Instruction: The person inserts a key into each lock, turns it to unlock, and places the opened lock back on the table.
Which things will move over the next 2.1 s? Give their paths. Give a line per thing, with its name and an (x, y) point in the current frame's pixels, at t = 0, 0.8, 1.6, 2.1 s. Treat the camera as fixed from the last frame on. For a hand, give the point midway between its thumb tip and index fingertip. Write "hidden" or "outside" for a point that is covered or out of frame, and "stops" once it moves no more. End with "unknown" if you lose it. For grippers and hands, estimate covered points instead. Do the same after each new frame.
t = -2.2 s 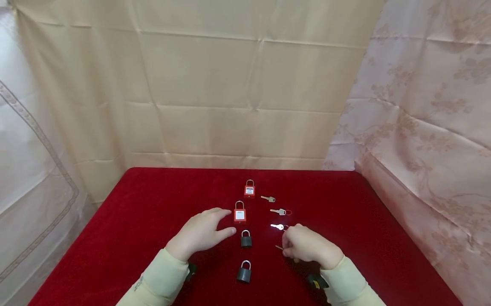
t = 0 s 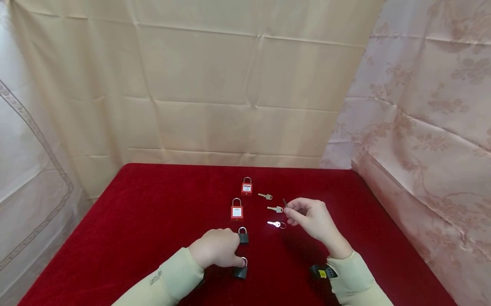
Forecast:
black padlock: (241, 270) (244, 269) (246, 268) (244, 245)
left hand: (237, 262) (244, 271) (245, 273) (245, 251)

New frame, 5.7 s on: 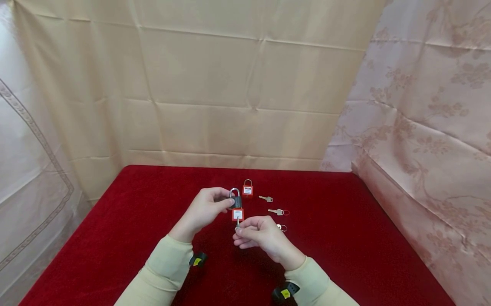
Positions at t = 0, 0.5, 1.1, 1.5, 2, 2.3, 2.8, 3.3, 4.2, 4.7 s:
silver round-headed key: (238, 224) (239, 222) (242, 220) (242, 220) (242, 220) (243, 219) (244, 218) stops
black padlock: (236, 201) (238, 203) (241, 205) (241, 206) (241, 205) (240, 203) (241, 203) stops
left hand: (234, 200) (237, 202) (241, 205) (241, 205) (240, 204) (239, 203) (239, 203) (240, 205) stops
right hand: (238, 232) (239, 229) (241, 227) (241, 227) (242, 226) (242, 225) (243, 223) (242, 224) (245, 220) (245, 218)

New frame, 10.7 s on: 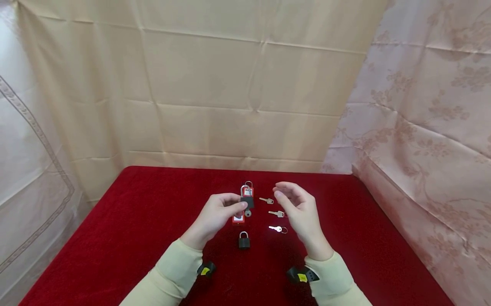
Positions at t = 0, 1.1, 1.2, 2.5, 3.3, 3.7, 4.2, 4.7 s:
silver round-headed key: (248, 212) (259, 227) (260, 229) (258, 229) (258, 229) (259, 233) stops
black padlock: (247, 201) (260, 215) (261, 217) (259, 218) (261, 218) (262, 222) stops
left hand: (247, 205) (259, 218) (260, 220) (259, 221) (260, 219) (261, 223) stops
right hand: (276, 190) (266, 198) (265, 200) (262, 203) (264, 201) (264, 204) stops

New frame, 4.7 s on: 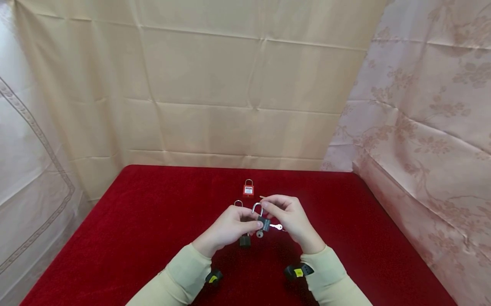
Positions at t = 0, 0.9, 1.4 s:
silver round-headed key: (260, 234) (251, 220) (237, 208)
black padlock: (263, 223) (253, 209) (238, 198)
left hand: (263, 224) (253, 211) (238, 200)

